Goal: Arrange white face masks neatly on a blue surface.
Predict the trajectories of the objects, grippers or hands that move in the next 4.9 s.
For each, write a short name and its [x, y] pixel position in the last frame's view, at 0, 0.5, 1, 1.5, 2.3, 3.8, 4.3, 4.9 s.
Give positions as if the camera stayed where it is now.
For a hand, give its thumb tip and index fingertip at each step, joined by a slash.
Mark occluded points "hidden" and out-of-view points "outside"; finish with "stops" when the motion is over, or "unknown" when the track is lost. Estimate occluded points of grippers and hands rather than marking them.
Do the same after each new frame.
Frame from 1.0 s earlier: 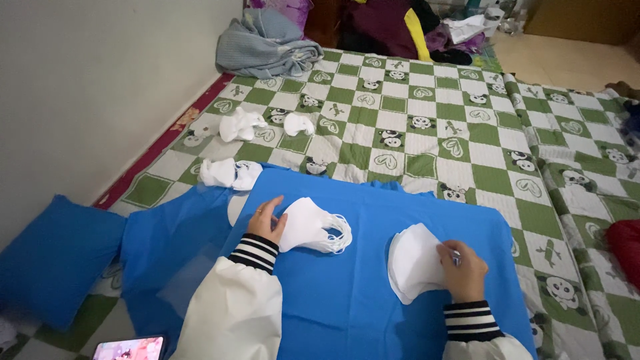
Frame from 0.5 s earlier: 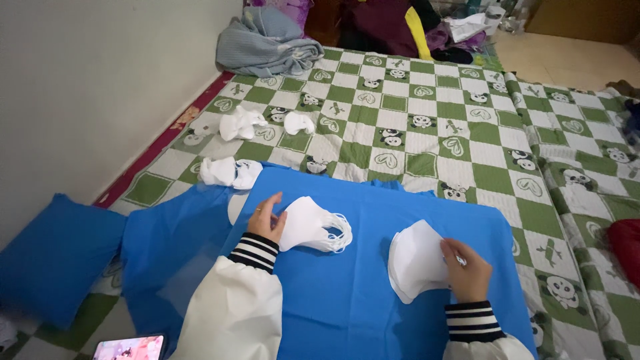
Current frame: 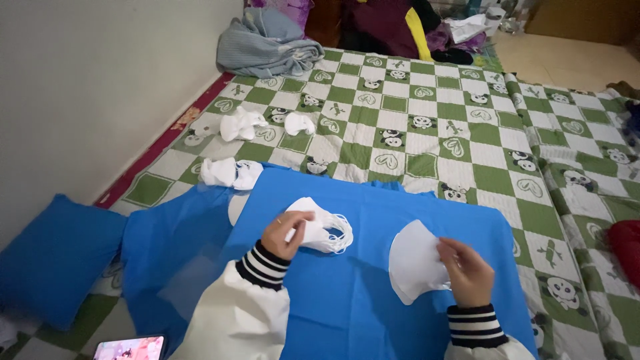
white folded face mask: [418, 255] [393, 271] [364, 239] [335, 226] [303, 224] stops
left hand: [303, 223]/[311, 212] [363, 298]/[378, 279] [339, 252]/[346, 238] [317, 237]/[320, 219] [287, 231]/[288, 213] [326, 226]/[327, 224] [344, 255]/[333, 233] [345, 250]/[350, 232]
right hand: [442, 249]/[442, 242] [420, 265]/[425, 252] [405, 267]/[413, 236] [395, 267]/[397, 238] [405, 261]/[403, 241] [425, 252]/[421, 244] stops

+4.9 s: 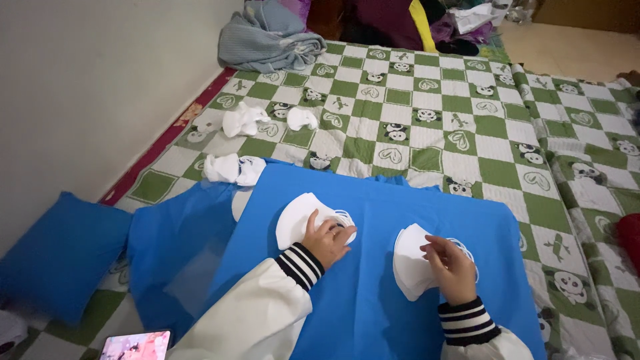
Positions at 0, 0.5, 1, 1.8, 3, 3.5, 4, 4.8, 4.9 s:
white folded face mask: [418, 259] [418, 259] [424, 256] [416, 252] [364, 248] [355, 240] [329, 214] [306, 221] [306, 221]
left hand: [349, 246]/[354, 228] [350, 239]/[345, 222] [346, 234]/[342, 221] [349, 241]/[352, 228] [347, 260]/[352, 233] [339, 248]/[343, 222] [310, 221]/[311, 196] [290, 227]/[291, 202] [291, 228]/[293, 202]
right hand: [429, 249]/[426, 238] [441, 253]/[446, 238] [442, 252]/[448, 242] [441, 247]/[440, 243] [415, 263]/[416, 245] [411, 267]/[411, 245] [400, 271]/[396, 248] stops

